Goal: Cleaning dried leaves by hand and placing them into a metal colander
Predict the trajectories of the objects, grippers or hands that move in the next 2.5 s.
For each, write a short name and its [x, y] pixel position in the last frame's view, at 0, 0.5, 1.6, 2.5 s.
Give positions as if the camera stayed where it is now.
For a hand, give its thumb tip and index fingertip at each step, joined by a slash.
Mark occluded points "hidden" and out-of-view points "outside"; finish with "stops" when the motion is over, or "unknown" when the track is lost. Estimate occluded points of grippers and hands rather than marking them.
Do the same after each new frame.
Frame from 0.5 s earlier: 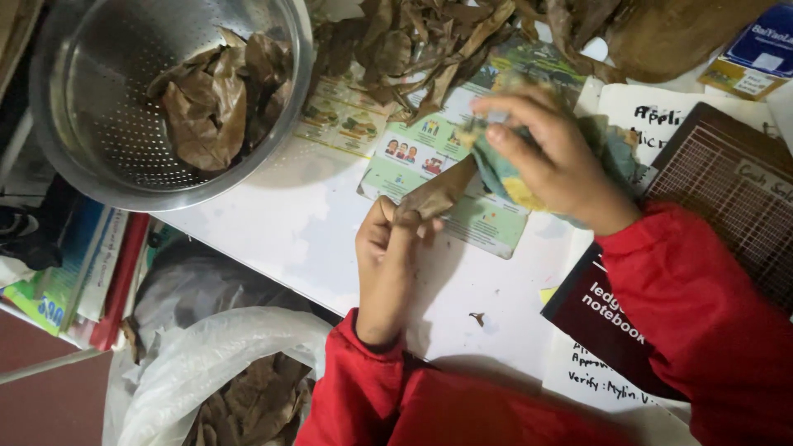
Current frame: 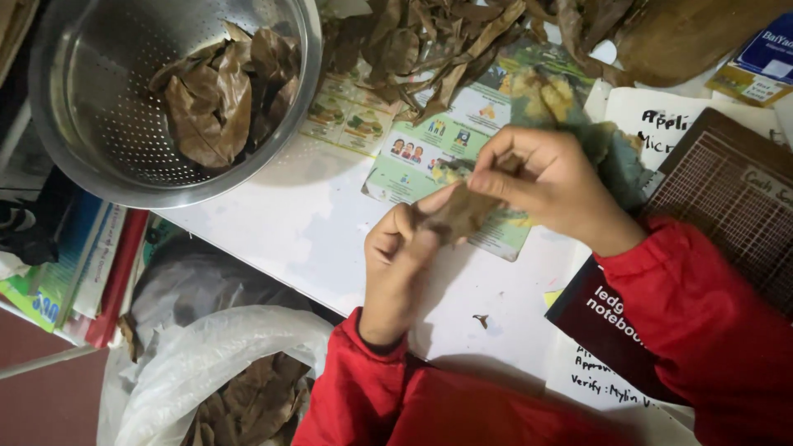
dried brown leaf: [462, 212] [457, 229] [446, 190] [448, 175]
teal and yellow cloth: [582, 133] [582, 133] [553, 127] [561, 146]
left hand: [433, 230]/[414, 246] [451, 225]/[444, 203] [457, 228]/[440, 182] [441, 237]/[445, 214]
right hand: [469, 177]/[474, 167] [450, 206]/[456, 149] [472, 196]/[461, 185] [451, 208]/[437, 197]

